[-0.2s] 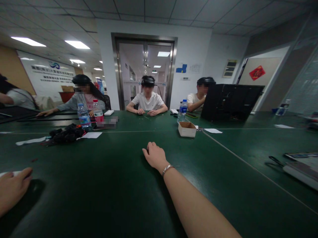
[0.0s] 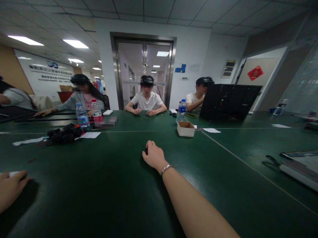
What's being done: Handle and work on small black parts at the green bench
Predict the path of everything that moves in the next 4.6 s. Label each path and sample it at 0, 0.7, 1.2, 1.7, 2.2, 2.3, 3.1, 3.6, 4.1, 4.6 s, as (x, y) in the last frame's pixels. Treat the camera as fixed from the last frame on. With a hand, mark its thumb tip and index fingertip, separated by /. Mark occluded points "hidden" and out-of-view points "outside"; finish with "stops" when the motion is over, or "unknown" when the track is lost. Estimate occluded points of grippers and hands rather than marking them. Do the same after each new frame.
small black plastic housing: (147, 148) (151, 145) (153, 143) (150, 143) stops
small metal cylindrical insert: hidden hidden hidden (137, 142) (144, 143) stops

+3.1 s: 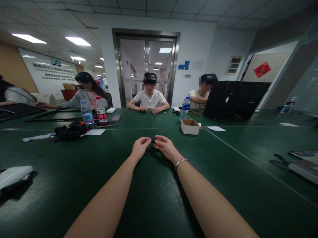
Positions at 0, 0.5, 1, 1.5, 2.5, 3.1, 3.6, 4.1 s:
left hand: (151, 140)/(151, 140) (152, 141)/(151, 136) (151, 140)/(149, 137) (150, 138)/(148, 138) (152, 142)/(149, 140) (151, 141)/(150, 140) (150, 138)/(150, 145) (149, 138)/(149, 147)

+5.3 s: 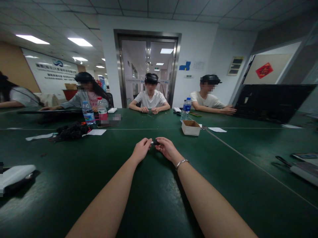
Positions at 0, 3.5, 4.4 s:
small black part with metal end: (28, 177) (39, 174) hidden
left hand: (151, 140)/(151, 146) (45, 171)/(48, 171) unknown
right hand: (157, 140)/(157, 139) (233, 150)/(232, 150) (230, 154)/(230, 155)

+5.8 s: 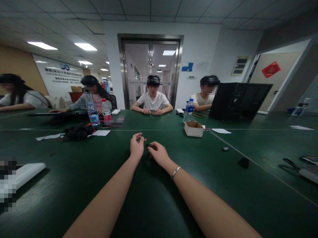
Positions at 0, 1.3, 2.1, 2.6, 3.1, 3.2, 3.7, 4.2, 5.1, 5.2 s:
small black part with metal end: (140, 139) (154, 145) (151, 145) (151, 145) (151, 145) (152, 145) (152, 144) (157, 146) stops
small metal cylindrical insert: (225, 149) (225, 149) hidden hidden (255, 165) stops
left hand: (143, 138)/(143, 135) (152, 143)/(150, 144) (152, 143)/(150, 143) (152, 144)/(150, 144) (152, 144)/(150, 144) (152, 144)/(150, 144) (152, 143)/(149, 144) (154, 143)/(153, 146) (155, 147)/(154, 144) (155, 148)/(154, 143)
right hand: (148, 149)/(148, 148) (154, 149)/(154, 144) (180, 140)/(178, 138) (240, 152)/(238, 151) (254, 157)/(254, 155) (247, 149)/(250, 144) (152, 148)/(153, 143) (157, 150)/(157, 144) (158, 144)/(157, 145) (158, 143)/(157, 145)

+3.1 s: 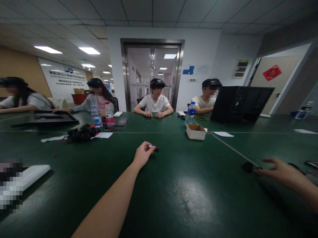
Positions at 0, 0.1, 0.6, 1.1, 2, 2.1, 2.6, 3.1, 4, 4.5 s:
left hand: (155, 147)/(153, 147) (155, 147)/(153, 147) (155, 146)/(152, 147) (157, 146)/(156, 149) (158, 150)/(156, 147) (158, 151)/(157, 145) (158, 149)/(156, 144) (157, 150)/(157, 148) (155, 144)/(152, 156) (155, 145)/(153, 154)
right hand: (257, 161)/(258, 159) (250, 153)/(253, 148) (155, 151)/(155, 146) (159, 153)/(160, 147) (161, 147)/(160, 148) (161, 146)/(160, 148) (161, 147)/(160, 147) (160, 148)/(160, 148) (160, 156)/(161, 148) (160, 155)/(160, 148)

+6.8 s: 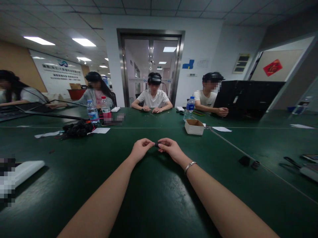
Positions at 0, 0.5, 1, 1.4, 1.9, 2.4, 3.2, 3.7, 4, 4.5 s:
left hand: (154, 144)/(153, 144) (154, 141)/(151, 147) (153, 141)/(151, 150) (152, 138)/(149, 151) (154, 143)/(154, 145) (154, 143)/(153, 139) (152, 140)/(153, 148) (155, 145)/(153, 143) (156, 146)/(153, 144) (153, 142)/(153, 149)

